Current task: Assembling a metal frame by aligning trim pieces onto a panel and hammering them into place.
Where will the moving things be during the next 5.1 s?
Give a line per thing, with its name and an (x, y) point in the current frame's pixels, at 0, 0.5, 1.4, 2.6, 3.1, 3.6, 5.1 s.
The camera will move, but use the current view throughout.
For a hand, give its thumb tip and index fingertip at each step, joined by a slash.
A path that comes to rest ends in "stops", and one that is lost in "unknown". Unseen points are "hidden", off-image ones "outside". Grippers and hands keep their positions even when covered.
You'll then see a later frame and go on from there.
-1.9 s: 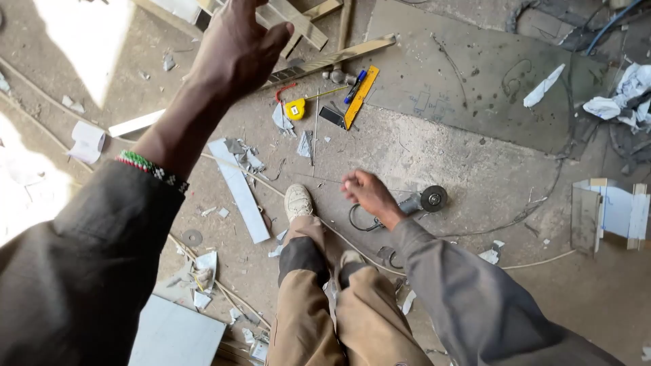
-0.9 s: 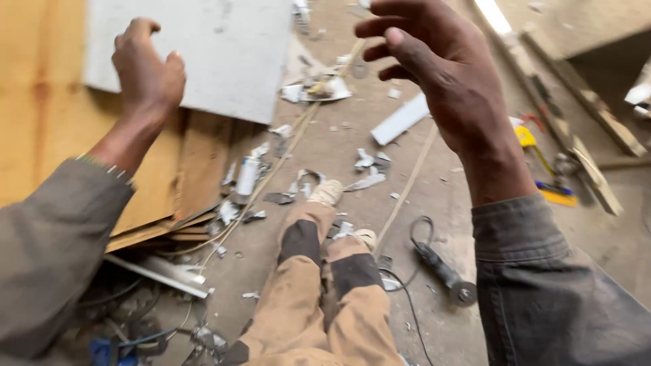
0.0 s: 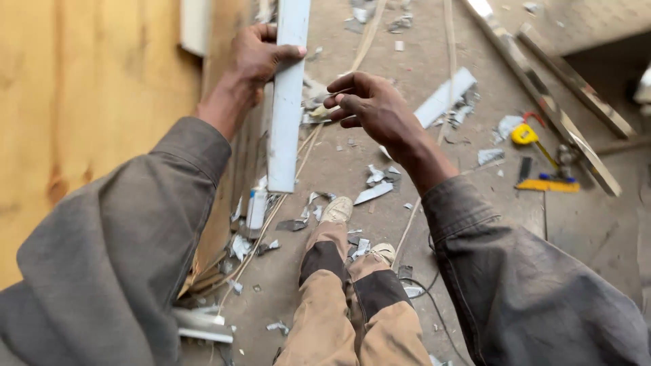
white film-covered metal panel: (289, 86) (470, 121) outside outside outside outside outside
left hand: (306, 52)/(290, 43) outside outside outside outside outside outside
right hand: (341, 99)/(331, 95) outside outside outside outside outside outside

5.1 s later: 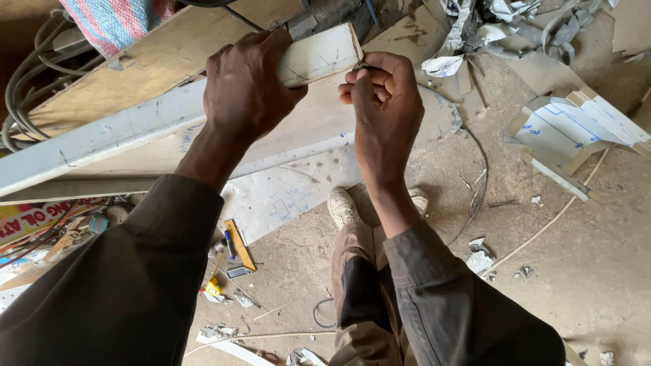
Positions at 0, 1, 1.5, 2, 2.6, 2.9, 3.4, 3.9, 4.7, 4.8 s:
white film-covered metal panel: (168, 137) (171, 132) (181, 135) (192, 151) (200, 150) (201, 160) (196, 164) (193, 166) (207, 186) (207, 191)
left hand: (295, 78)/(284, 55) (297, 83)/(289, 58) (302, 92)/(291, 69) (307, 104)/(299, 86) (311, 114)/(302, 98) (310, 134)/(304, 119) (310, 133)/(305, 116) (320, 141)/(313, 123) (328, 155)/(323, 147) (331, 159)/(325, 149)
right hand: (363, 72)/(362, 64) (364, 77)/(368, 73) (375, 82)/(379, 77) (409, 64)/(383, 61) (389, 79)/(382, 79) (374, 81)/(362, 83) (384, 79)/(370, 79) (390, 95)/(370, 91) (372, 115)/(364, 118) (382, 119)/(362, 118)

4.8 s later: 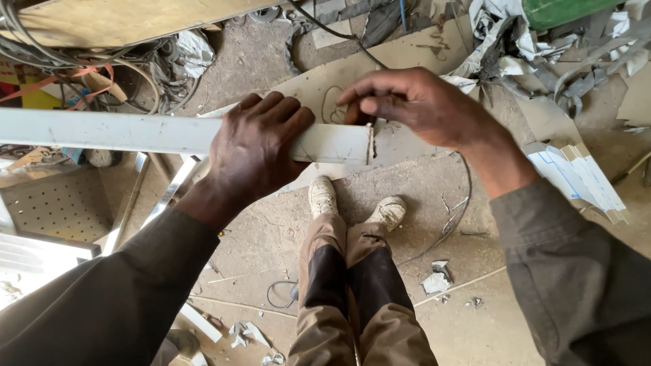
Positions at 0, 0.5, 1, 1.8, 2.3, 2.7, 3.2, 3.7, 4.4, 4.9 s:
white film-covered metal panel: (168, 134) (156, 134) (146, 131) (133, 121) (138, 117) (146, 110) (145, 107) (153, 111) (159, 111) (163, 108)
left hand: (308, 139)/(303, 127) (308, 143)/(299, 124) (303, 140)/(293, 124) (293, 127)/(288, 108) (296, 122)/(292, 90) (291, 111)/(291, 85) (278, 99)/(286, 81) (294, 114)/(293, 83) (298, 119)/(296, 94) (299, 110)/(302, 102)
right hand: (363, 110)/(346, 105) (356, 124)/(357, 121) (340, 118)/(334, 109) (342, 129)/(351, 131) (342, 121)/(346, 117) (342, 112)/(344, 115) (333, 111)/(320, 118) (314, 68)/(307, 48) (329, 74)/(339, 74) (357, 85)/(359, 95)

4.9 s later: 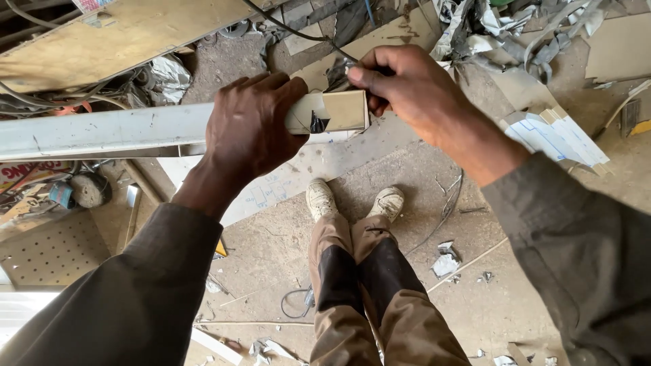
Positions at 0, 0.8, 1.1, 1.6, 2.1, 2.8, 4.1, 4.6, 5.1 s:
white film-covered metal panel: (168, 130) (172, 122) (176, 128) (167, 135) (186, 116) (191, 117) (164, 187) (266, 112) (233, 116)
left hand: (297, 112)/(300, 104) (272, 120)/(297, 111) (275, 120)/(302, 112) (309, 145)/(302, 90) (271, 115)/(304, 90) (280, 106)/(313, 88) (26, 208)/outside (182, 211)/(181, 206) (353, 104)/(347, 70)
right hand: (353, 77)/(355, 87) (349, 132)/(359, 81) (346, 134)/(358, 86) (361, 149)/(358, 95) (348, 129)/(358, 83) (350, 127)/(362, 80) (401, 221)/(367, 150) (246, 132)/(228, 87) (291, 201)/(278, 196)

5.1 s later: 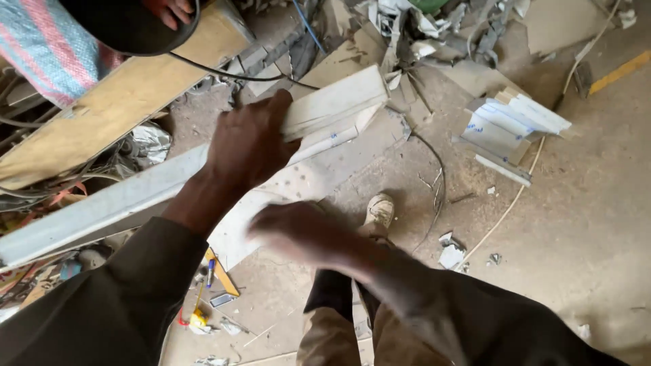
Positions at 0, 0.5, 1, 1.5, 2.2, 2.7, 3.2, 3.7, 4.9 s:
white film-covered metal panel: (193, 178) (213, 162) (222, 161) (234, 165) (254, 190) (248, 205) (243, 212) (228, 203) (220, 182)
left hand: (298, 143)/(284, 117) (293, 135)/(289, 110) (296, 133)/(292, 114) (306, 147)/(303, 119) (321, 165)/(325, 146) (325, 177)/(328, 170) (331, 179)/(327, 179) (315, 175)/(313, 156) (299, 155)/(307, 140)
right hand: (258, 240)/(247, 238) (400, 101)/(403, 91) (411, 99)/(410, 79) (416, 104)/(406, 99) (421, 121)/(411, 113) (424, 130)/(406, 131) (409, 145)/(403, 149) (409, 139)/(409, 126) (379, 184)/(371, 175)

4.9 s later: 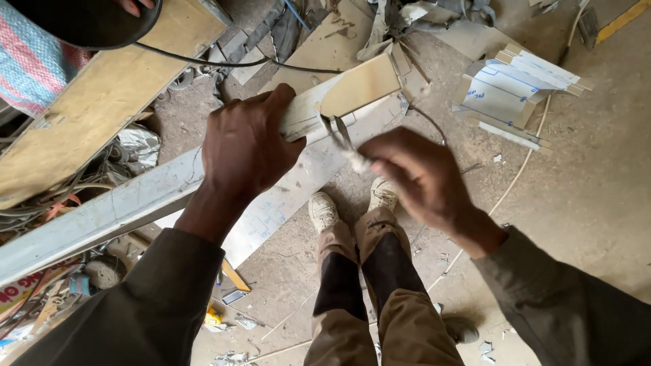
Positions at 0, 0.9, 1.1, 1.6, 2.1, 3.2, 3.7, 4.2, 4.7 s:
white film-covered metal panel: (193, 178) (221, 157) (222, 158) (212, 173) (241, 142) (200, 98) (201, 87) (200, 80) (203, 81)
left hand: (280, 138)/(285, 120) (289, 109)/(313, 94) (293, 107)/(315, 92) (298, 131)/(318, 110) unknown
right hand: (371, 160)/(361, 151) (380, 99)/(381, 48) (375, 97)/(381, 43) (391, 136)/(382, 66) (328, 163)/(328, 94) (455, 56)/(437, 61) outside outside outside

